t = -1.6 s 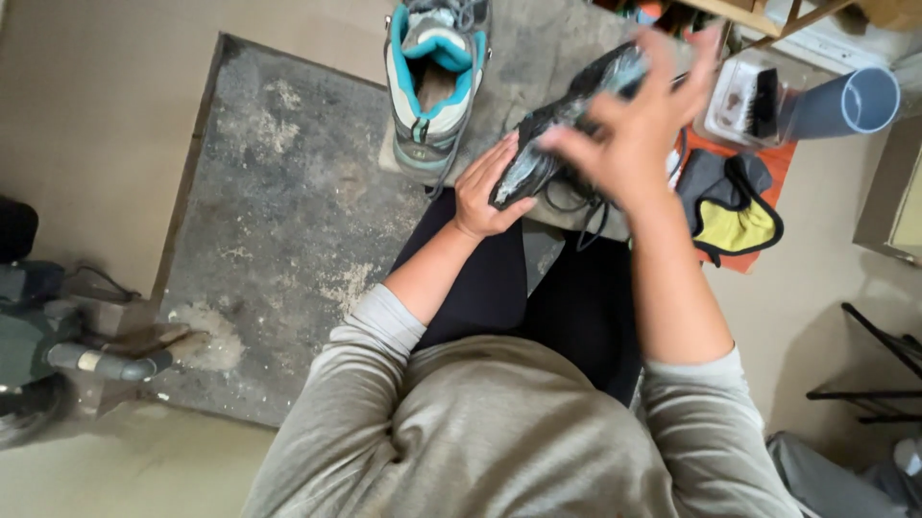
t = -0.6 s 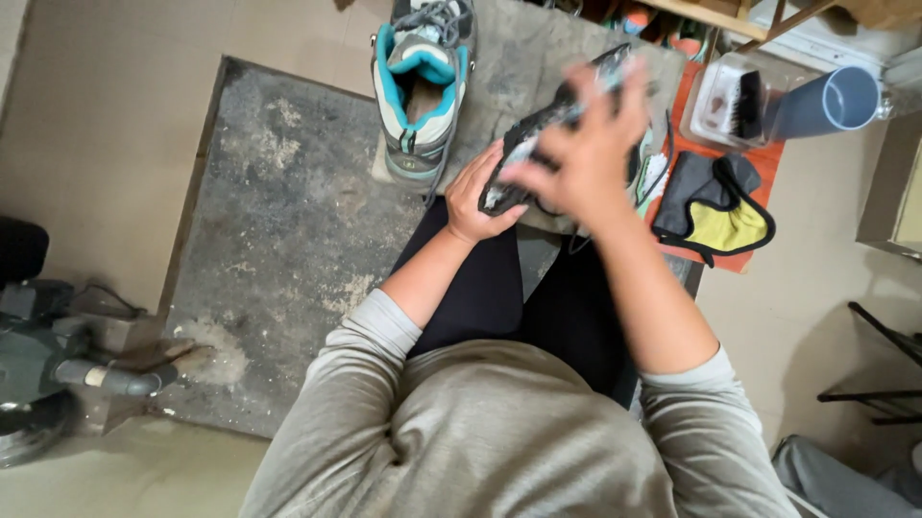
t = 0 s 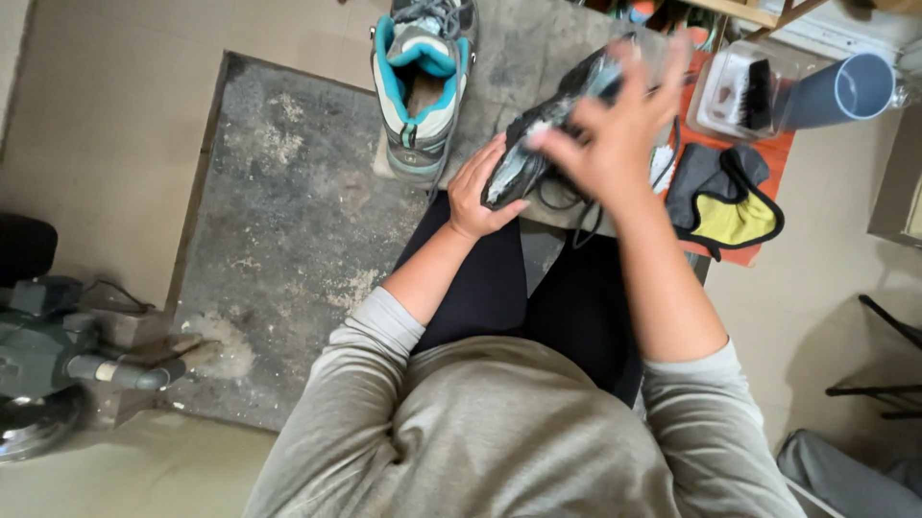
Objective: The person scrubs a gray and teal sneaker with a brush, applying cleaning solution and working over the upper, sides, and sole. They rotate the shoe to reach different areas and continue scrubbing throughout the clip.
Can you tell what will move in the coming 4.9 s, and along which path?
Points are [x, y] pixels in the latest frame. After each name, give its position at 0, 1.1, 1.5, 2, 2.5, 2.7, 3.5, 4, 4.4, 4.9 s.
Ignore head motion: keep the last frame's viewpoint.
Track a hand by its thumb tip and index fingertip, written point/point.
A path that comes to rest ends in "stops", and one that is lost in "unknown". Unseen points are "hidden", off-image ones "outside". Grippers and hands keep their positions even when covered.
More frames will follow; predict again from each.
thin black long-handled brush: hidden hidden [602, 109] [660, 97] [669, 98] [656, 106] [632, 109] [617, 111] [632, 112] [680, 125]
right hand: [533, 139]/[584, 133] [534, 134]/[578, 129] [565, 87]/[617, 110] [528, 149]/[573, 143] [533, 130]/[587, 135] [533, 134]/[592, 125] [488, 183]/[532, 160] [501, 164]/[558, 149] [519, 149]/[576, 135] [509, 164]/[562, 155]

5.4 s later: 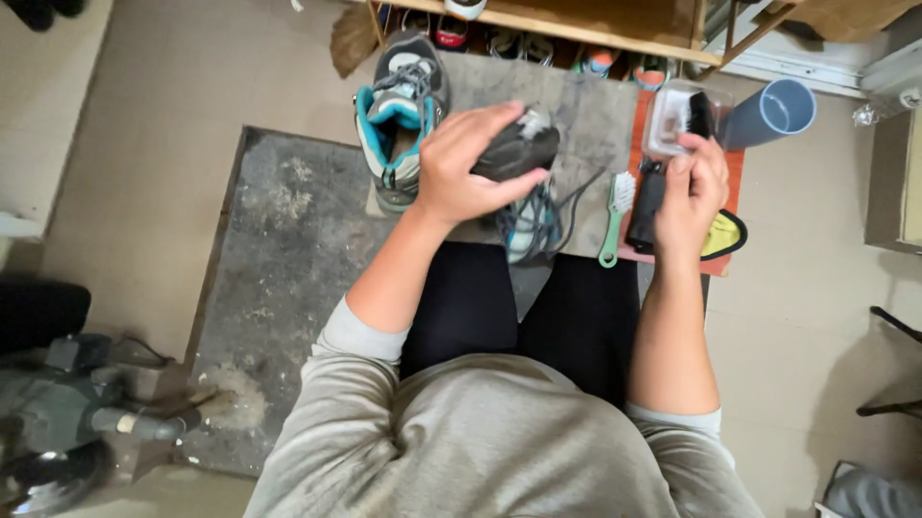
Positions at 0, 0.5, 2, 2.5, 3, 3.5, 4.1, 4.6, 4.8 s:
gray and teal sneaker: [524, 180] [597, 188] [619, 94] [594, 92] [614, 93] [616, 112] [629, 128] [600, 136] [587, 123]
thin black long-handled brush: [638, 156] [679, 164] [706, 58] [715, 40] [750, 38] [770, 66] [783, 106] [710, 137] [697, 139]
left hand: [549, 168]/[521, 113] [635, 179]/[627, 130] [622, 94]/[600, 30] [586, 100]/[575, 36] [609, 107]/[611, 32] [626, 117]/[616, 51] [620, 145]/[632, 84] [597, 130]/[620, 57] [586, 105]/[600, 34]
right hand: [678, 156]/[668, 178] [631, 155]/[669, 160] [640, 49]/[680, 70] [594, 57]/[667, 74] [616, 54]/[687, 44] [647, 72]/[723, 89] [636, 128]/[699, 123] [705, 151]/[717, 144] [701, 150]/[703, 138]

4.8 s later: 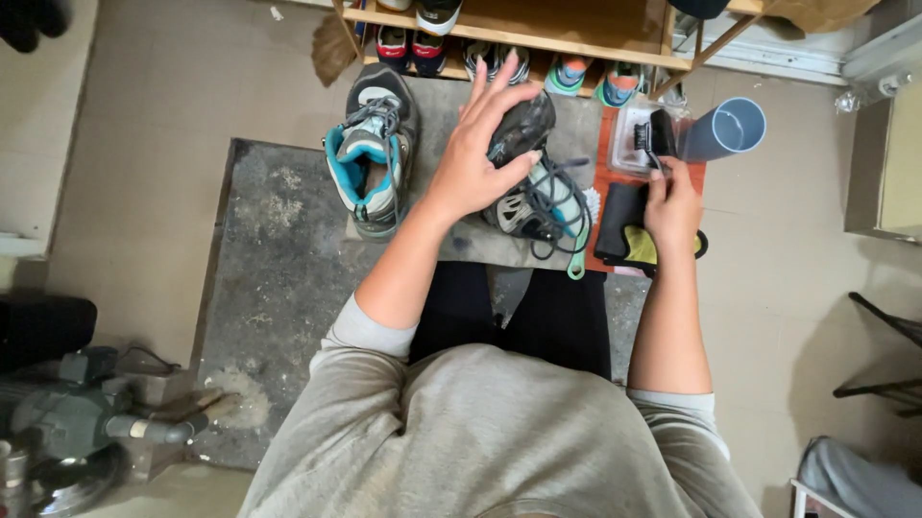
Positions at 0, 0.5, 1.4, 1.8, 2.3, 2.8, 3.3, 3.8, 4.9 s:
gray and teal sneaker: [533, 173] [528, 166] [520, 154] [539, 152] [559, 149] [557, 151] [557, 157] [556, 189] [539, 206]
thin black long-handled brush: [655, 161] [650, 159] [624, 131] [640, 76] [650, 82] [641, 88] [630, 102] [626, 112] [610, 152]
left hand: [532, 155]/[539, 94] [535, 145]/[523, 88] [531, 135]/[506, 72] [557, 163]/[542, 88] [562, 178]/[576, 91] [551, 179]/[568, 94] [549, 185]/[571, 98] [548, 212]/[580, 127] [529, 217]/[564, 148]
right hand: [658, 173]/[661, 160] [658, 174]/[653, 155] [638, 122]/[650, 127] [544, 133]/[607, 90] [553, 163]/[608, 128] [555, 154]/[618, 124] [542, 176]/[599, 138] [544, 150]/[596, 134] [542, 184]/[595, 165]

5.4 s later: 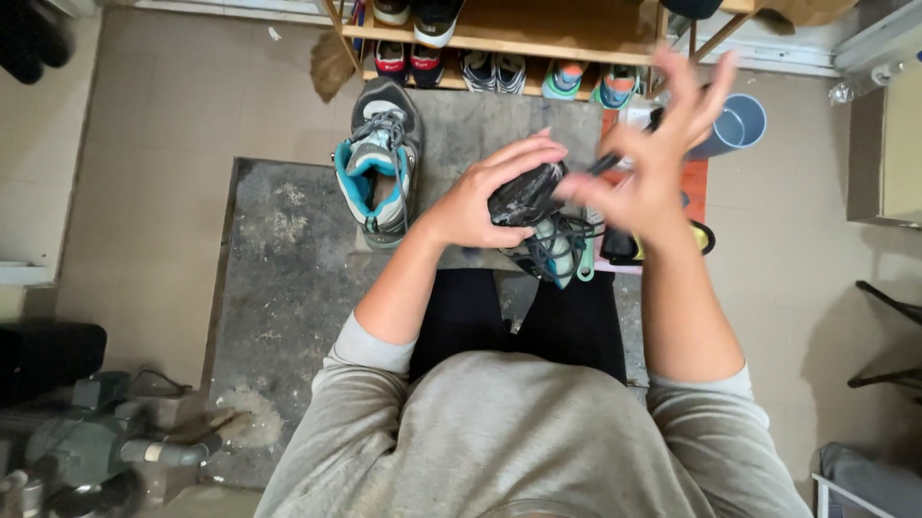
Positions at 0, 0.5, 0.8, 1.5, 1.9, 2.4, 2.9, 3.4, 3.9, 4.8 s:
gray and teal sneaker: [539, 216] [539, 222] [538, 223] [541, 216] [539, 209] [541, 206] [558, 213] [556, 213] [529, 228] [490, 234]
thin black long-handled brush: [611, 163] [621, 142] [619, 145] [611, 168] [623, 148] [633, 132] [644, 136] [649, 149] [632, 150] [567, 171]
left hand: [537, 229]/[562, 158] [532, 227]/[558, 159] [530, 230]/[556, 163] [532, 221]/[559, 156] [530, 213]/[558, 146] [535, 211]/[559, 142] [546, 217]/[579, 152] [543, 221]/[575, 150] [509, 226]/[556, 160] [504, 222]/[501, 166]
right hand: [558, 186]/[607, 166] [592, 144]/[625, 141] [579, 164]/[614, 153] [575, 188]/[608, 167] [596, 154]/[628, 147] [601, 139]/[635, 130] [604, 127]/[649, 140] [568, 168]/[617, 161] [607, 138]/[638, 157] [523, 171]/[566, 168]

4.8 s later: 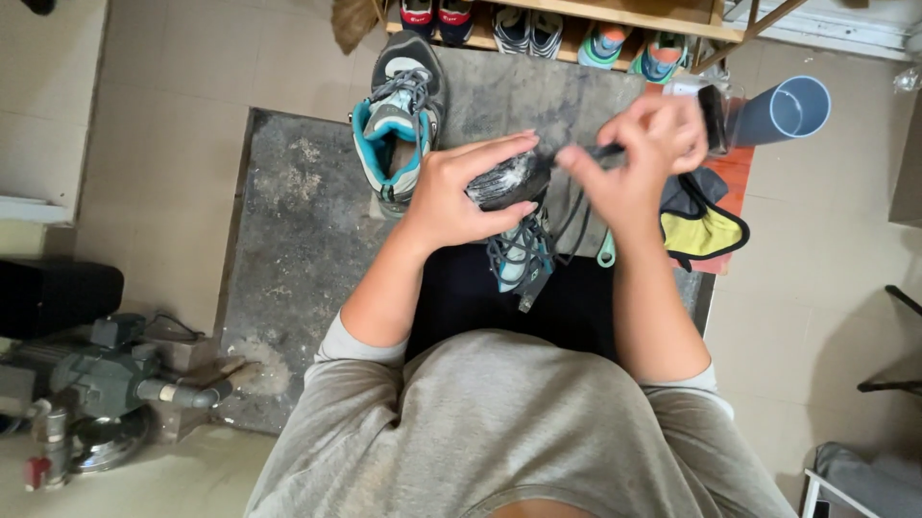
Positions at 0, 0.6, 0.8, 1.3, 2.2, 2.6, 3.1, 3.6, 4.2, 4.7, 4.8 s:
gray and teal sneaker: [516, 216] [525, 221] [528, 223] [547, 225] [560, 213] [560, 206] [567, 189] [566, 158] [580, 138] [589, 130] [587, 127]
thin black long-handled brush: [605, 151] [607, 141] [584, 164] [587, 172] [600, 164] [642, 126] [638, 136] [651, 152] [671, 148] [689, 127] [671, 137]
left hand: [532, 203]/[535, 141] [539, 206]/[543, 148] [540, 202]/[543, 142] [555, 209]/[570, 144] [569, 194]/[580, 131] [582, 184]/[572, 117] [576, 173]/[576, 102] [562, 168]/[568, 86] [568, 156]/[562, 87] [606, 150]/[571, 91] [578, 141]/[565, 91]
right hand: [558, 147]/[604, 147] [567, 135]/[609, 144] [535, 177]/[582, 169] [527, 193]/[580, 175] [549, 187]/[599, 170] [590, 129]/[635, 133] [568, 138]/[644, 141] [544, 184]/[611, 164] [552, 177]/[622, 160] [580, 151]/[650, 112] [558, 171]/[623, 156]

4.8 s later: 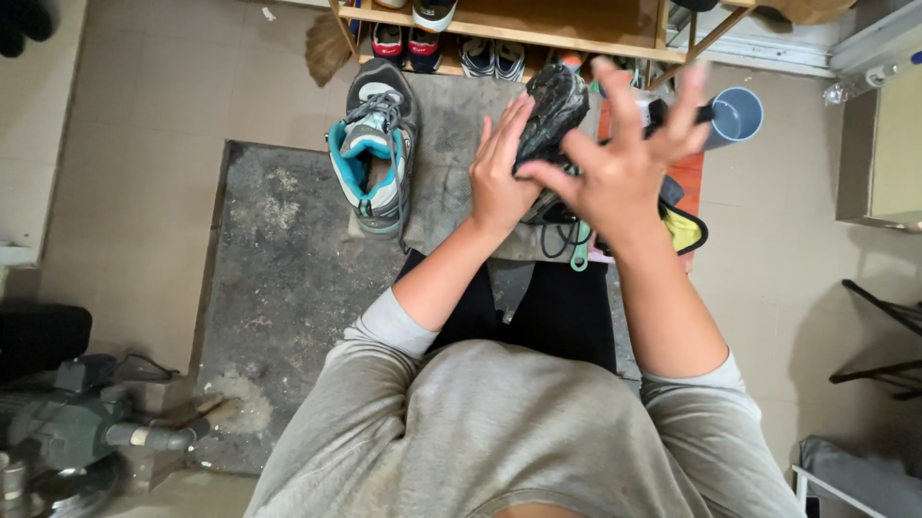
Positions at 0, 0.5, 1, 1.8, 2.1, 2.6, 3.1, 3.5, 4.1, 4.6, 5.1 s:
gray and teal sneaker: [550, 138] [551, 136] [553, 143] [531, 186] [531, 182] [499, 164] [480, 177] [539, 137] [507, 139] [511, 139] [539, 167]
thin black long-handled brush: [622, 140] [625, 133] [644, 130] [572, 204] [655, 187] [638, 290] [662, 363] [659, 170] [637, 147] [633, 144] [567, 209]
left hand: [543, 152]/[527, 106] [556, 150]/[527, 104] [564, 152]/[531, 104] [547, 256]/[562, 106] [500, 275]/[557, 164] [485, 247]/[503, 191] [491, 248]/[485, 210] [539, 202]/[515, 174] [501, 203]/[470, 179] [491, 206]/[481, 181] [493, 219]/[504, 217]
right hand: [525, 175]/[583, 160] [532, 162]/[584, 143] [557, 123]/[608, 132] [528, 237]/[567, 197] [601, 190]/[636, 177] [619, 302]/[627, 293] [643, 385]/[653, 361] [654, 183]/[663, 174] [647, 160]/[644, 152] [641, 156]/[640, 143] [537, 210]/[576, 211]

